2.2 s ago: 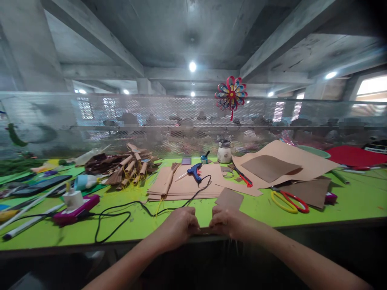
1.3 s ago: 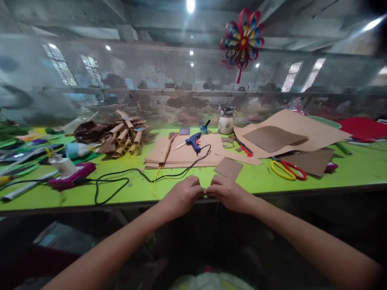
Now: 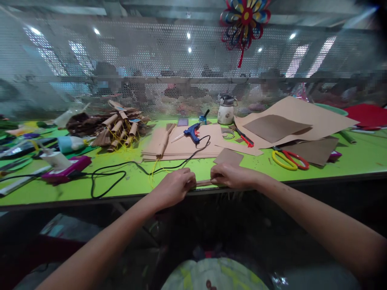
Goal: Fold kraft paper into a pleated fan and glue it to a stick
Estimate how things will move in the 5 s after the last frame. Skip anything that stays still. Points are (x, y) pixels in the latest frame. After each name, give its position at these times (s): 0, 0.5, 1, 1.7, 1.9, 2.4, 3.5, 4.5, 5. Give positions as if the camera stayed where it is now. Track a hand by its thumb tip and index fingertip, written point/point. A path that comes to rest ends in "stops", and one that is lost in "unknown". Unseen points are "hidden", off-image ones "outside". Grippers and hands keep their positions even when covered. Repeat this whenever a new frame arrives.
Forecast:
left hand: (191, 184)/(192, 188) (190, 183)/(189, 189) (191, 183)/(191, 189) (190, 186)/(203, 185) (195, 188)/(204, 188) (199, 179)/(197, 183) (201, 183)/(198, 189) (193, 183)/(195, 188) (191, 185)/(193, 189)

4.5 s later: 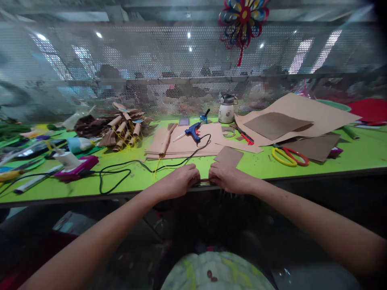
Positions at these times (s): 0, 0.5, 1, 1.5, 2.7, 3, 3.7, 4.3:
left hand: (194, 179)/(196, 184) (191, 181)/(194, 185) (186, 181)/(192, 185) (188, 182)/(189, 183) (195, 177)/(193, 181) (196, 177)/(195, 179) (209, 178)/(205, 182) (209, 179)/(205, 182)
right hand: (213, 180)/(212, 182) (215, 179)/(213, 184) (221, 179)/(218, 183) (216, 179)/(217, 183) (215, 167)/(214, 174) (214, 178)/(212, 175) (215, 173)/(220, 180) (214, 177)/(215, 180)

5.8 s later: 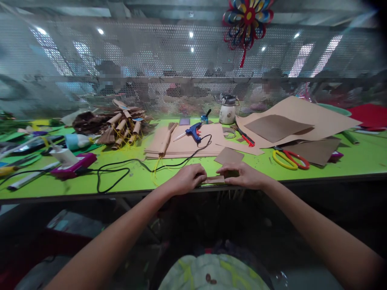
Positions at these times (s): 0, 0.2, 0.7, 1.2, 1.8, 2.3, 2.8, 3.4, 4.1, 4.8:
pleated kraft paper strip: (212, 180) (212, 180) (213, 181) (213, 180) (213, 181) (213, 179) (222, 179) (227, 183) (237, 193) (237, 196)
left hand: (205, 177)/(205, 181) (205, 178)/(205, 182) (207, 181)/(208, 181) (206, 180)/(206, 182) (207, 180)/(207, 182) (210, 178)/(208, 183) (220, 181)/(221, 186) (223, 183)/(226, 186) (231, 194)/(231, 198) (229, 200)/(228, 204)
right hand: (226, 181)/(218, 175) (226, 180)/(219, 176) (225, 179)/(221, 179) (225, 178)/(218, 175) (231, 181)/(222, 177) (225, 181)/(217, 177) (230, 179)/(226, 176) (238, 182)/(230, 180) (246, 193)/(238, 190) (247, 196)/(237, 187)

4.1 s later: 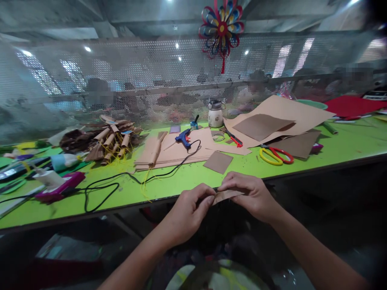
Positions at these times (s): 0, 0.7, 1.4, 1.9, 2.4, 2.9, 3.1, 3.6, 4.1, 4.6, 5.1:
pleated kraft paper strip: (221, 197) (221, 200) (227, 204) (227, 206) (227, 206) (227, 206) (225, 208) (223, 211) (221, 215) (219, 214) (222, 211)
left hand: (215, 198)/(216, 202) (213, 205)/(214, 209) (222, 207)/(223, 215) (222, 208)/(220, 219) (224, 210)/(225, 220) (222, 211)/(223, 222) (221, 212)/(222, 223) (218, 217)/(217, 228) (215, 218)/(214, 231) (214, 221)/(216, 227) (222, 213)/(226, 218)
right hand: (230, 195)/(221, 193) (231, 198)/(220, 191) (233, 204)/(225, 199) (234, 204)/(225, 200) (236, 207)/(227, 202) (237, 204)/(226, 203) (235, 206)/(226, 205) (236, 208)/(223, 204) (242, 194)/(229, 192) (226, 214)/(222, 202) (226, 209)/(223, 206)

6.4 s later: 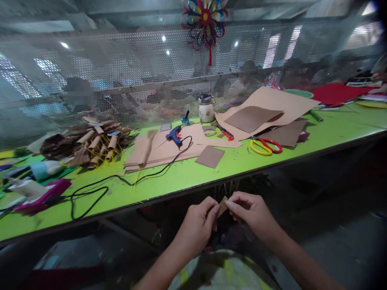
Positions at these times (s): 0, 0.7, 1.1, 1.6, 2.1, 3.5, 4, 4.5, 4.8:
pleated kraft paper strip: (221, 208) (223, 216) (222, 213) (223, 213) (223, 214) (216, 228) (221, 216) stops
left hand: (219, 207)/(218, 221) (223, 211)/(225, 226) (224, 211)/(224, 222) (222, 213)/(224, 219) (223, 215)/(226, 217) (225, 214)/(229, 226) (226, 214)/(227, 224) (227, 216)/(229, 229) (229, 216)/(229, 227)
right hand: (227, 204)/(229, 212) (223, 204)/(227, 212) (224, 203)/(223, 206) (227, 205)/(227, 195) (226, 204)/(226, 198) (226, 211)/(223, 204) (228, 212)/(225, 206) (229, 216)/(227, 213) (228, 217)/(225, 207)

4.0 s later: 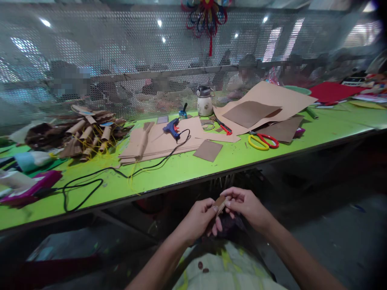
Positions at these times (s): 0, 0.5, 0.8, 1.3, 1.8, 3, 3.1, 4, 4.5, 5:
pleated kraft paper strip: (218, 208) (219, 207) (220, 207) (220, 210) (218, 216) (226, 213) (228, 213) (227, 212) (227, 212) (227, 208)
left hand: (224, 206)/(223, 215) (224, 208)/(226, 219) (226, 208)/(226, 218) (221, 202)/(227, 218) (219, 210)/(223, 217) (229, 212)/(225, 221) (228, 212)/(225, 221) (227, 220)/(230, 222) (231, 215)/(229, 225) (227, 211)/(228, 220)
right hand: (225, 204)/(222, 198) (226, 208)/(224, 205) (225, 208)/(222, 199) (224, 208)/(221, 200) (226, 207)/(223, 199) (232, 209)/(229, 203) (234, 210)/(230, 204) (233, 209)/(231, 211) (231, 202)/(231, 210) (234, 209)/(230, 197)

